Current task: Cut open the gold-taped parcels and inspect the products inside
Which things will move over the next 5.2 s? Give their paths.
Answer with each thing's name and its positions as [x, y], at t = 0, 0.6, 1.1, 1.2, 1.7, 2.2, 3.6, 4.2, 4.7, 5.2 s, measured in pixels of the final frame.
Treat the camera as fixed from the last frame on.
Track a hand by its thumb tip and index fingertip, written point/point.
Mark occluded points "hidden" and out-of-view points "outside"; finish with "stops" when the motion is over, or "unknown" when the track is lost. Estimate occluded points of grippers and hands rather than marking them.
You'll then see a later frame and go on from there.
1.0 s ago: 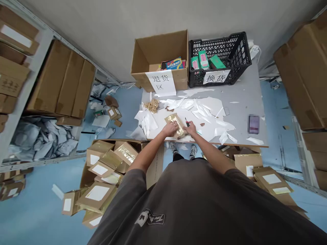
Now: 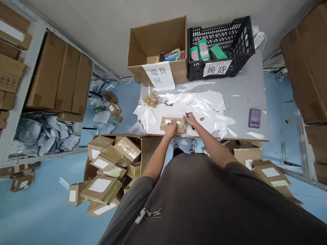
small gold-taped cardboard parcel: [173, 125] [173, 125] [173, 125] [173, 126] [174, 124] [173, 124] [174, 124] [171, 125] [167, 122] [155, 120]
red utility knife: [186, 115] [188, 127] [190, 131] [191, 129] [191, 126] [187, 127] [207, 126] [202, 123] stops
left hand: [177, 133]/[178, 125] [177, 133]/[178, 125] [178, 127]/[178, 119] [178, 126]/[177, 117] [179, 126]/[181, 116] [178, 122]/[179, 119] [178, 122]/[178, 119] [172, 123]/[171, 119] [164, 127]/[164, 119] [149, 123]/[148, 119]
right hand: [182, 118]/[186, 116] [185, 130]/[188, 130] [186, 132]/[190, 134] [188, 130]/[191, 133] [190, 127]/[190, 131] [188, 128]/[188, 127] [204, 121]/[206, 123] [202, 119]/[204, 117] [171, 120]/[177, 115] unknown

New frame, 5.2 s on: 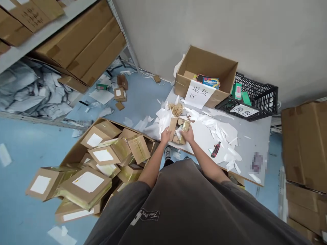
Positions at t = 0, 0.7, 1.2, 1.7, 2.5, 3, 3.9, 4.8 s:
green and pink product box: hidden hidden [180, 130] [180, 130] [181, 127] [187, 125] [217, 138] [205, 140]
left hand: [171, 130]/[170, 125] [176, 140]/[177, 139] [177, 144]/[179, 145] unknown

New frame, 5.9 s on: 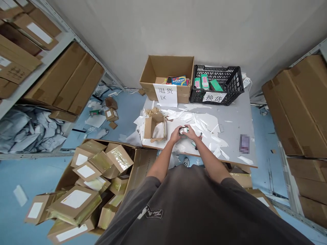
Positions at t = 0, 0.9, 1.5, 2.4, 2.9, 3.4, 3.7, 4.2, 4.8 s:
white tumbler with silver lid: hidden [183, 131] [185, 122] [191, 108] [192, 107] [193, 106] [194, 105] [196, 107] [196, 110]
right hand: [182, 133]/[184, 126] [186, 136]/[181, 130] [187, 122]/[188, 114] [185, 119]/[192, 103] [188, 119]/[196, 101] [189, 119]/[198, 101] [186, 120]/[199, 101] [187, 119]/[199, 101] [191, 124]/[199, 105]

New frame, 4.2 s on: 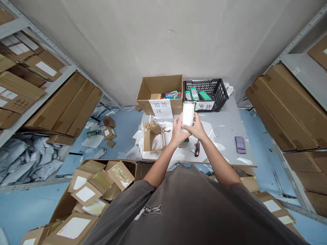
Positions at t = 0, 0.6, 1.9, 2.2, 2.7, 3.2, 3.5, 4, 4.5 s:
white tumbler with silver lid: [188, 115] [188, 118] [187, 128] [189, 130] [183, 135] [183, 135] [182, 136] [182, 138] hidden
right hand: [181, 126]/[190, 110] [186, 130]/[191, 113] [185, 130]/[191, 121] [185, 133]/[191, 125] [183, 140]/[184, 130] [183, 140]/[182, 131] [185, 141]/[182, 133] [186, 142]/[183, 135] [186, 140]/[187, 134]

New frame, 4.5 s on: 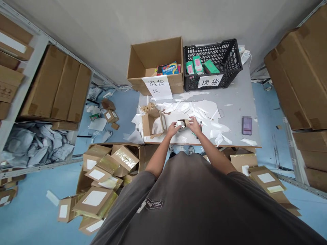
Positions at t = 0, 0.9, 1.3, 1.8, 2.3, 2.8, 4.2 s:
small gold-taped cardboard parcel: [153, 124] [153, 124] [153, 124] [153, 124] [153, 124] [153, 124] [200, 133]
green and pink product box: [181, 125] [182, 126] [183, 124] [195, 92] [209, 59] [206, 67] [206, 67]
left hand: [180, 124]/[177, 121] [181, 130]/[179, 120] [180, 130]/[179, 121] [187, 101]/[187, 87] [208, 54]/[208, 48] [192, 67]/[188, 60] [190, 148]/[194, 145]
right hand: [186, 124]/[188, 117] [181, 130]/[181, 121] [179, 129]/[179, 121] [186, 100]/[189, 86] [207, 54]/[210, 48] [207, 65]/[211, 59] [200, 156]/[204, 151]

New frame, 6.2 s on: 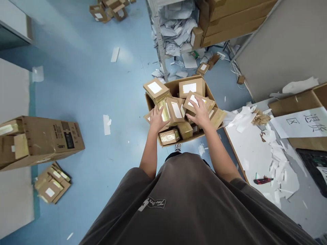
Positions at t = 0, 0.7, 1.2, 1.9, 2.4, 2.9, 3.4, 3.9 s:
gold-taped parcel with white label: [174, 110] [170, 114] [179, 115] [237, 120] [263, 154] [258, 154] [268, 148] [265, 149]
left hand: [170, 121]/[163, 107] [162, 127]/[157, 113] [172, 120]/[170, 105] [229, 125]/[240, 112] [247, 158]/[256, 152] [255, 163]/[263, 158] [276, 147]/[278, 139] [270, 146]/[276, 142]
right hand: [187, 115]/[188, 99] [170, 130]/[171, 118] [181, 129]/[181, 117] [229, 138]/[239, 126] [256, 158]/[265, 157] [254, 167]/[261, 158] [282, 154]/[287, 152] [276, 156]/[280, 155]

